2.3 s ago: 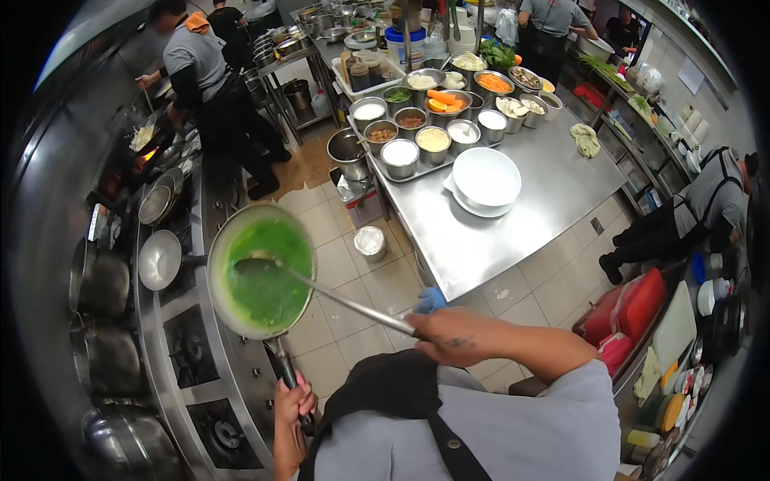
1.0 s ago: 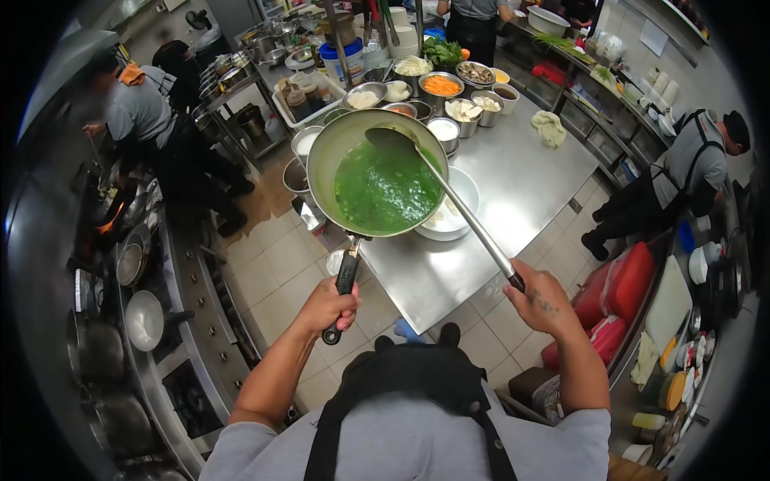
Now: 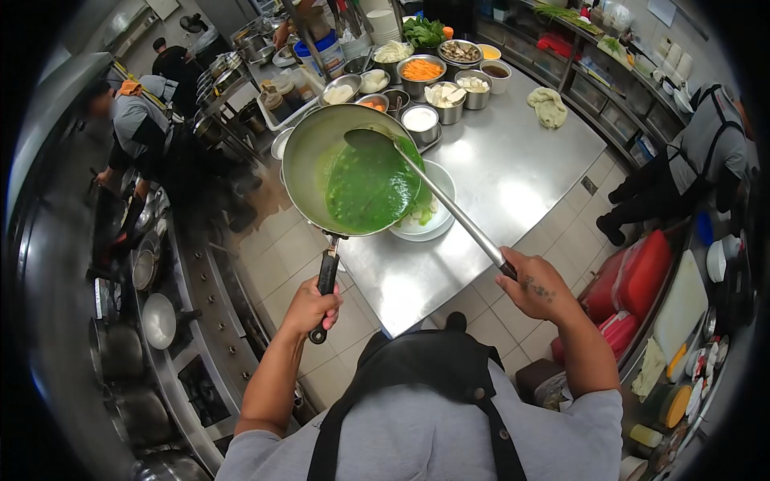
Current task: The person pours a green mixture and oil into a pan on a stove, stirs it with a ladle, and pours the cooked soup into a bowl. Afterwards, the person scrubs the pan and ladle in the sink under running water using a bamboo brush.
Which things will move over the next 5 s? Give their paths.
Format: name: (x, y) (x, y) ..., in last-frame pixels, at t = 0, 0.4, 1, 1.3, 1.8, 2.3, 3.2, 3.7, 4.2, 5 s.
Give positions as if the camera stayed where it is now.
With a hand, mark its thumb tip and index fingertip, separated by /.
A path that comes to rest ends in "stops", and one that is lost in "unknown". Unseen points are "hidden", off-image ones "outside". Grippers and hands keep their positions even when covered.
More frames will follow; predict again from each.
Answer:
frying pan with black handle: (353, 171) (350, 169) (343, 168) (341, 166) (342, 163) (344, 158) (378, 151) (366, 138) (368, 128) (381, 130)
long metal ladle: (438, 192) (439, 193) (434, 195) (432, 198) (434, 202) (438, 207) (465, 199) (476, 217) (479, 221) (470, 200)
left hand: (341, 300)/(334, 294) (339, 300)/(332, 294) (333, 299)/(326, 293) (329, 297)/(323, 292) (326, 294)/(321, 289) (323, 289)/(318, 288) (315, 282)/(309, 281) (309, 270)/(307, 269) (303, 265)/(304, 249) (312, 263)/(307, 260)
right hand: (503, 280)/(504, 256) (504, 279)/(504, 257) (501, 281)/(502, 263) (500, 284)/(502, 266) (504, 289)/(506, 271) (508, 298)/(509, 279) (522, 299)/(527, 272) (541, 298)/(541, 274) (540, 311)/(540, 287) (528, 302)/(531, 275)

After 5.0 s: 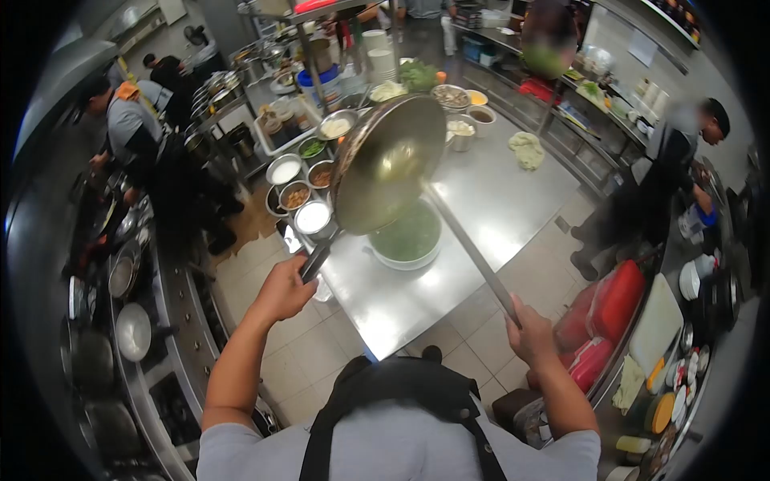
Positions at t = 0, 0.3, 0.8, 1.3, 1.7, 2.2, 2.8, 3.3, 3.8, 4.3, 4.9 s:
frying pan with black handle: (387, 164) (386, 155) (376, 165) (321, 176) (178, 324) (163, 476) hidden hidden hidden outside outside
long metal ladle: (458, 231) (453, 237) (481, 238) (450, 215) (221, 365) (171, 480) outside hidden hidden hidden hidden
left hand: (314, 280)/(310, 278) (319, 281)/(315, 277) (331, 299)/(323, 296) (340, 324)/(339, 322) (253, 449)/(251, 444) outside outside unknown
right hand: (510, 320)/(513, 295) (514, 316)/(514, 291) (563, 287)/(557, 268) (532, 292)/(527, 267) (320, 427)/(308, 410) outside outside unknown

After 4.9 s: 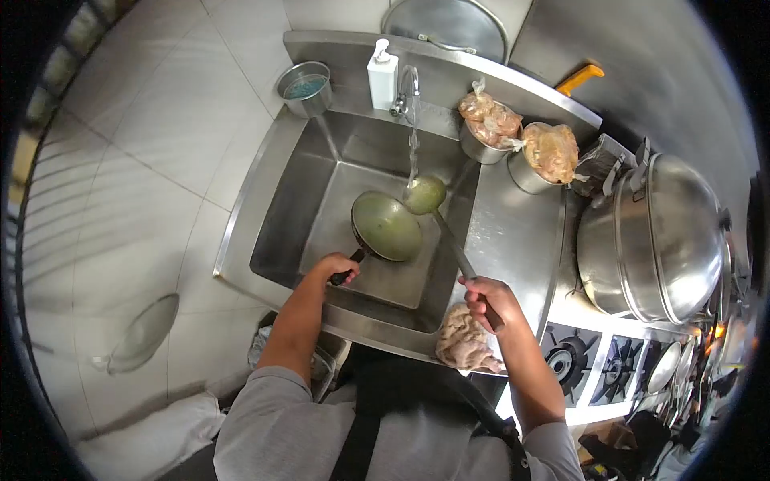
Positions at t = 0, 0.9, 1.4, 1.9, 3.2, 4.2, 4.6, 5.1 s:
long metal ladle: (452, 243) (444, 210) (455, 197) (446, 232) (422, 238) (432, 235) stops
left hand: (358, 270)/(354, 274) (385, 166)/(382, 153) (430, 129)/(424, 123) (423, 155)/(426, 152) (405, 158)/(396, 159) (405, 162)/(408, 156) (410, 152)/(409, 153) (405, 155)/(406, 152)
right hand: (470, 283)/(464, 284) (488, 294)/(488, 265) (492, 285)/(495, 257) (463, 309)/(471, 291) (447, 325)/(433, 313) (433, 333)/(431, 331) (434, 328)/(436, 334) (432, 328)/(431, 328)

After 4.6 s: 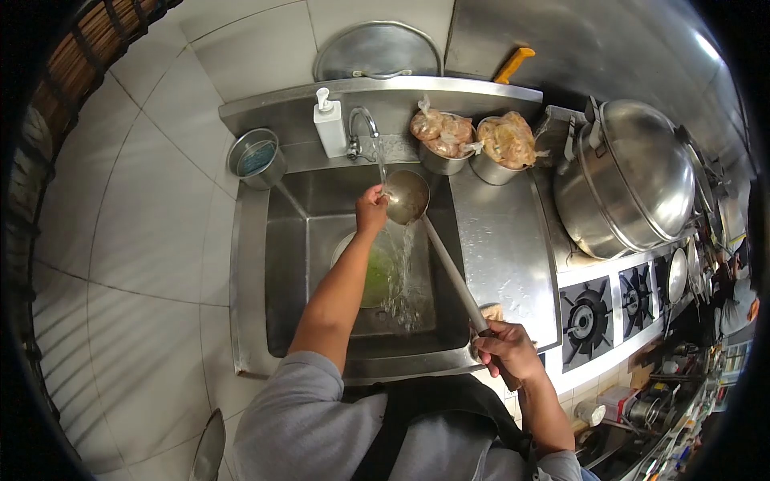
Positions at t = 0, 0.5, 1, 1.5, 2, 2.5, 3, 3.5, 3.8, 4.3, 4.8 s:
long metal ladle: (444, 260) (441, 265) (440, 263) (434, 263) (435, 260) (438, 267) (438, 262) (433, 258) (430, 245) (434, 266) (466, 280)
left hand: (383, 189)/(382, 191) (380, 194)/(379, 190) (380, 198)/(377, 192) (385, 213)/(387, 216) (380, 208)/(379, 204) (380, 213)/(380, 210) (397, 197)/(400, 200) (404, 200)/(405, 200) (387, 194)/(365, 195) (390, 215)/(385, 204) (353, 268)/(345, 256)
right hand: (479, 341)/(483, 346) (477, 342)/(475, 343) (471, 343)/(470, 342) (460, 334)/(459, 335) (464, 332)/(460, 324) (467, 343)/(468, 330) (494, 333)/(491, 311) (491, 319)/(487, 298) (481, 313)/(479, 291) (471, 327)/(473, 304) (509, 335)/(507, 314)

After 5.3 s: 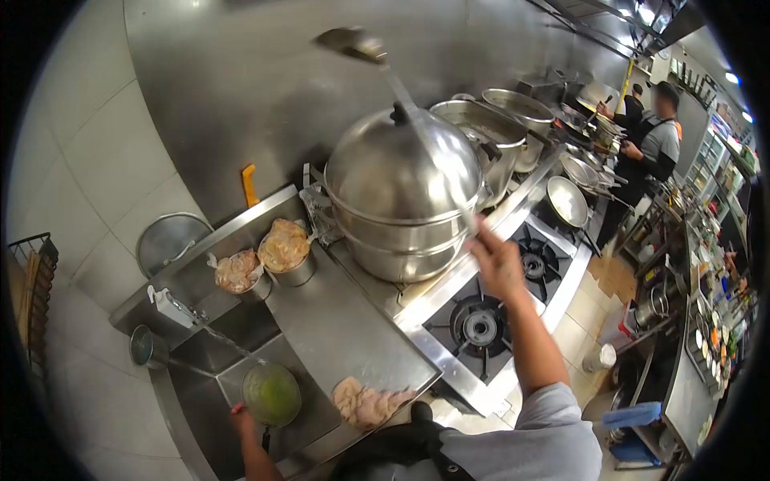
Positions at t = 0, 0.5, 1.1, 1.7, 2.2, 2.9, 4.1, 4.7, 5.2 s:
frying pan with black handle: (272, 394) (272, 394) (272, 394) (272, 394) (272, 394) (272, 394) (263, 389) (256, 383) (253, 379)
long metal ladle: (415, 120) (486, 116) hidden hidden hidden hidden hidden hidden hidden
bamboo brush: hidden hidden hidden (29, 303) (58, 364) (281, 363) (286, 383) (262, 411) (276, 377)
left hand: (243, 407)/(241, 403) (173, 428)/(167, 423) unknown
right hand: (468, 247)/(474, 220) (516, 138)/(513, 128) (515, 142)/(516, 135) (491, 244)/(491, 234) (380, 344)/(373, 334) (296, 407)/(300, 396) (295, 404)/(298, 392) (282, 417)/(282, 413) (291, 410)/(292, 402)

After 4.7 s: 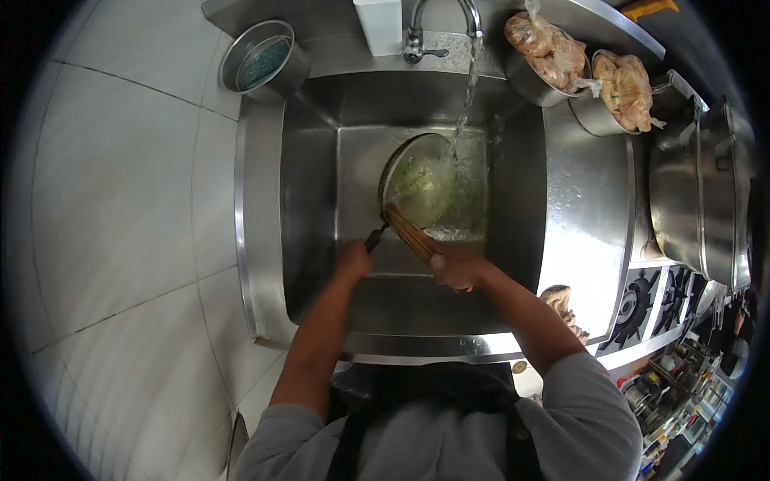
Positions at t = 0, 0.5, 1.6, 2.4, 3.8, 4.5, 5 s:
frying pan with black handle: (417, 183) (422, 178) (418, 192) (423, 198) (433, 200) stops
bamboo brush: (414, 236) (455, 195) (422, 231) (428, 215) (416, 194) (442, 207) (406, 218)
left hand: (365, 256)/(361, 250) (375, 255)/(371, 250) (371, 267)/(370, 267) (377, 272)/(371, 276) (390, 279)/(383, 281) (378, 274)/(373, 280) (384, 278)/(378, 283)
right hand: (447, 268)/(443, 257) (453, 255)/(455, 240) (449, 262)/(447, 249) (446, 258)/(442, 233) (406, 237)/(416, 218) (440, 253)/(440, 223) (416, 252)/(422, 236)

